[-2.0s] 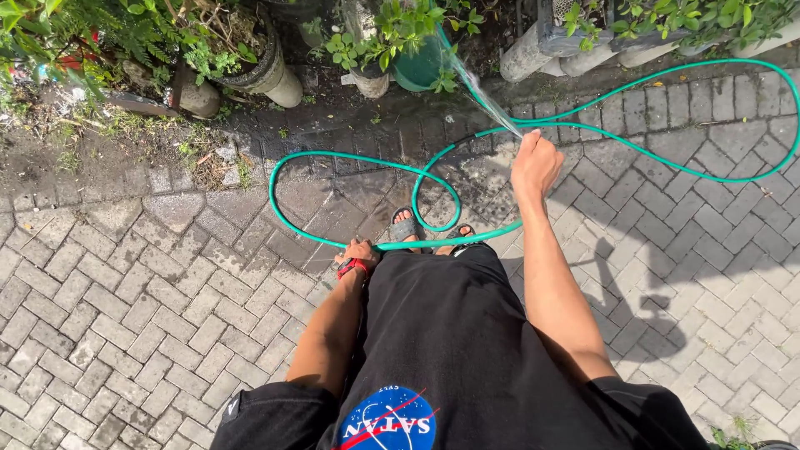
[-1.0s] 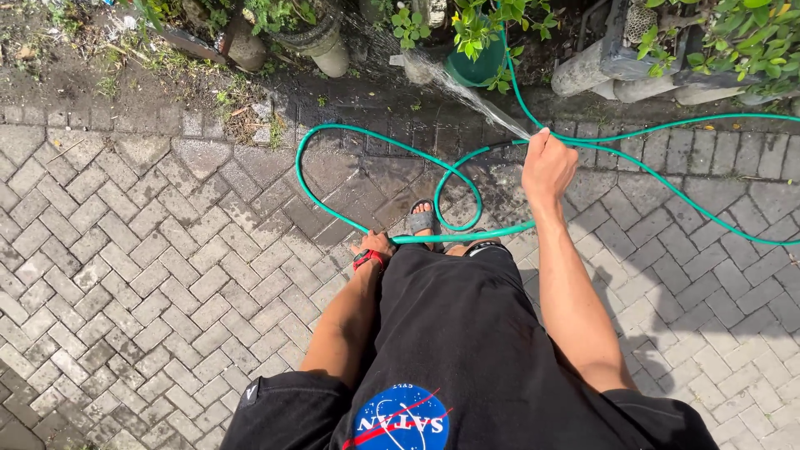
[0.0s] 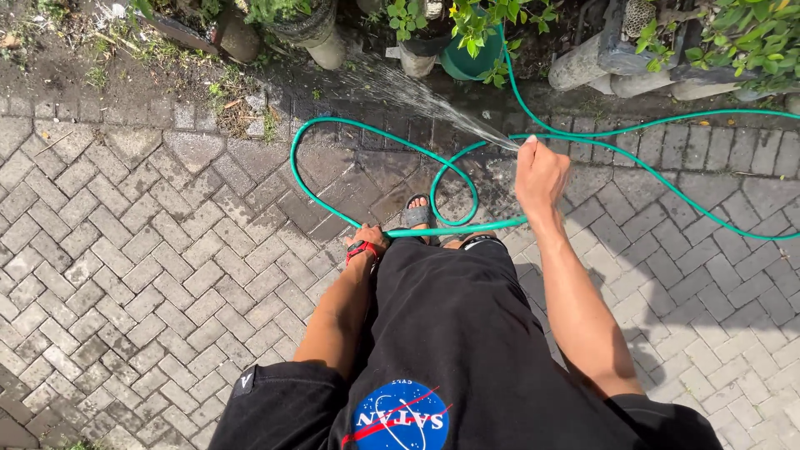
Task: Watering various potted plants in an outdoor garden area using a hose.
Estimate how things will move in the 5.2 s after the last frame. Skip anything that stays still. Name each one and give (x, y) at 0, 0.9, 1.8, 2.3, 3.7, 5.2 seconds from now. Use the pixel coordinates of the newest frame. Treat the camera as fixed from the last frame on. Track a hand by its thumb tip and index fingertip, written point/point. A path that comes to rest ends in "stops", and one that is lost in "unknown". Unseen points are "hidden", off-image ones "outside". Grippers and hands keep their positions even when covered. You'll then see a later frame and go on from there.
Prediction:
green garden hose: (455, 230) (485, 255) (489, 252) (488, 254) (472, 246) (473, 252)
left hand: (389, 241)/(378, 234) (388, 228)/(386, 222) (394, 227)/(388, 222) (393, 226)/(387, 220) (389, 242)/(384, 235) (387, 277)/(380, 269)
right hand: (531, 137)/(528, 161) (652, 243)/(626, 250) (655, 249)/(626, 254) (653, 254)/(624, 258) (590, 181)/(581, 202) (553, 146)/(548, 165)

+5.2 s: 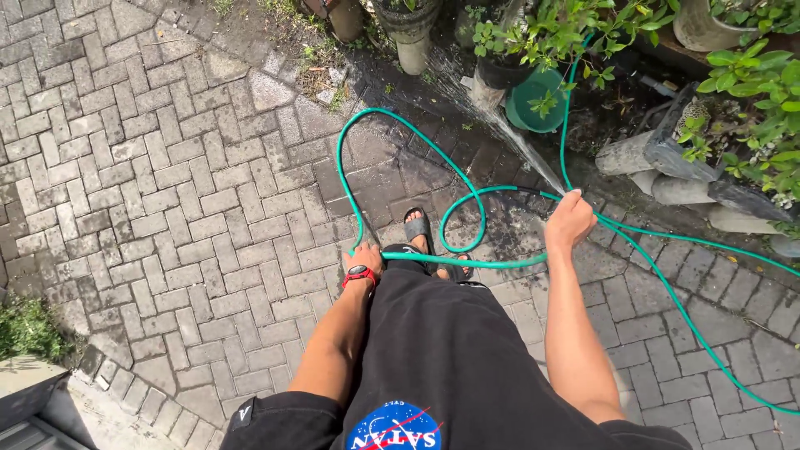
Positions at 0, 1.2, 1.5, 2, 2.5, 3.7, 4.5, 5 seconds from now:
green garden hose: (465, 262) (438, 234) (440, 236) (433, 220) (443, 193) (453, 178) (443, 188) (462, 197)
left hand: (379, 257)/(377, 249) (360, 239)/(357, 228) (360, 239)/(357, 230) (361, 240)/(359, 227) (369, 188)/(363, 179) (397, 174)/(397, 163) (390, 178)/(388, 170) (409, 174)/(406, 163)
right hand: (575, 187)/(566, 207) (574, 160)/(553, 175) (578, 162)/(559, 177) (542, 114)/(533, 142) (580, 104)/(560, 129) (567, 95)/(549, 120) (525, 107)/(522, 130) (577, 168)/(561, 182)

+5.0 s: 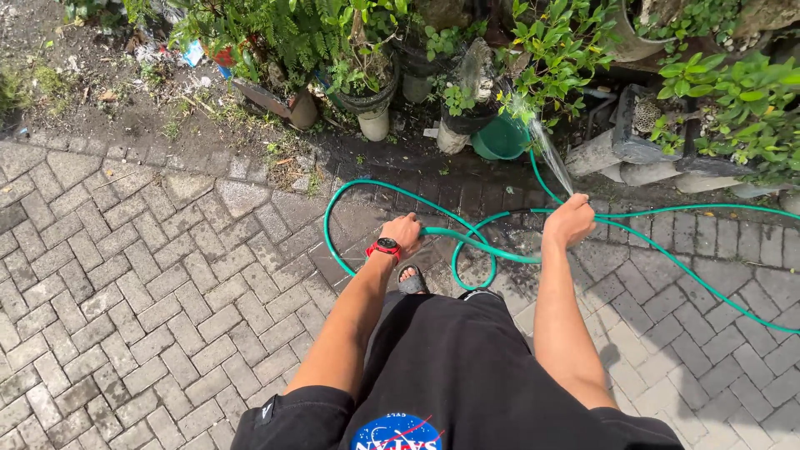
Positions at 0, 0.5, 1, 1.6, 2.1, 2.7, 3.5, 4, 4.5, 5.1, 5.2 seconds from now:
green garden hose: (482, 246) (542, 265) (561, 286) (552, 348) (548, 351) (555, 333) (555, 332) (555, 330) (546, 332) (536, 339) (531, 337)
left hand: (421, 241)/(414, 232) (474, 254)/(464, 246) (489, 276)/(480, 268) (476, 303)/(469, 296) (473, 303)/(464, 296) (477, 300)/(472, 298) (477, 302)/(471, 298) (474, 303)/(468, 300) (463, 307)/(458, 300) (449, 293)/(442, 287) (446, 290)/(439, 283)
right hand: (579, 191)/(565, 205) (666, 248)/(647, 259) (677, 256)/(658, 267) (669, 342)/(650, 358) (642, 348)/(635, 356) (664, 287)/(656, 305) (681, 279)/(667, 290) (686, 271)/(671, 281) (687, 292)/(668, 300) (660, 319)/(627, 313) (647, 318)/(620, 313)

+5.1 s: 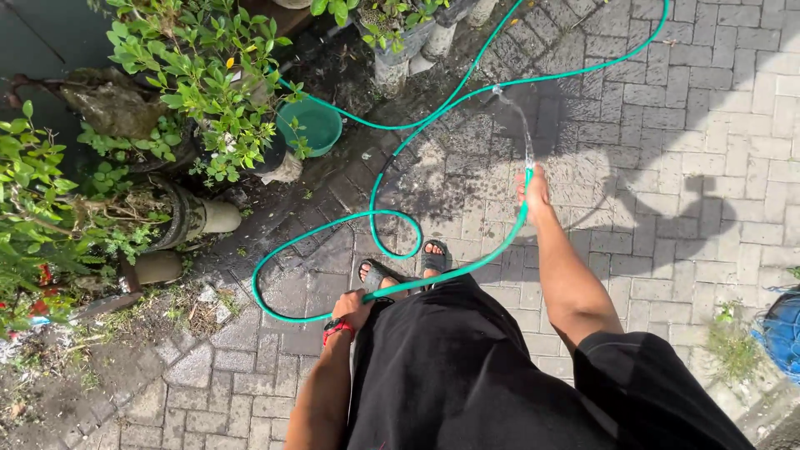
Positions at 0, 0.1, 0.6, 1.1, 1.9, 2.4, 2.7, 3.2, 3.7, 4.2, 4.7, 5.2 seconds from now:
green garden hose: (465, 269) (460, 271) (445, 272) (444, 268) (445, 269) (450, 257) (451, 258) (454, 259) (453, 253) (454, 252) (443, 251) (441, 261)
right hand: (538, 161)/(515, 178) (529, 170)/(509, 184) (502, 166)/(495, 183) (508, 149)/(511, 165) (461, 169)/(476, 183) (474, 145)/(484, 156) (482, 142)/(490, 153) (489, 140)/(496, 152) (500, 125)/(505, 138) (536, 134)/(533, 149) (538, 143)/(533, 157) (510, 133)/(512, 149)

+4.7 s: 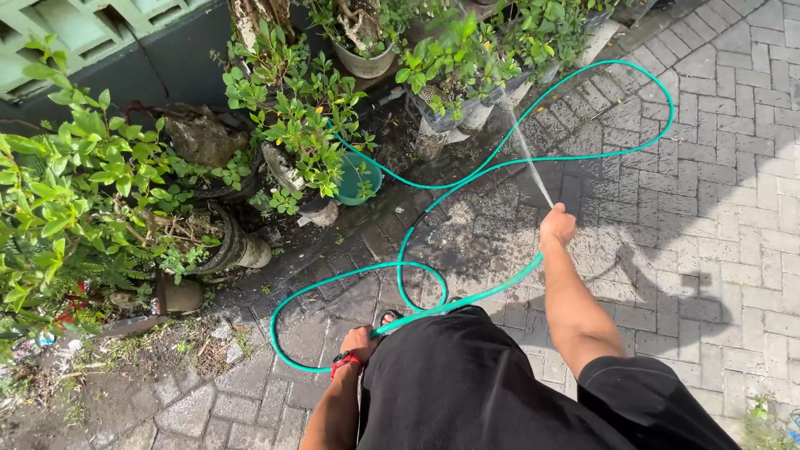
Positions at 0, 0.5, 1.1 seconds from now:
green garden hose: (468, 300) (467, 309) (492, 272)
left hand: (381, 337)/(373, 336) (390, 335)/(382, 335) (425, 325)/(417, 325)
right hand: (560, 206)/(553, 220) (538, 195)/(537, 210) (545, 149)/(544, 163)

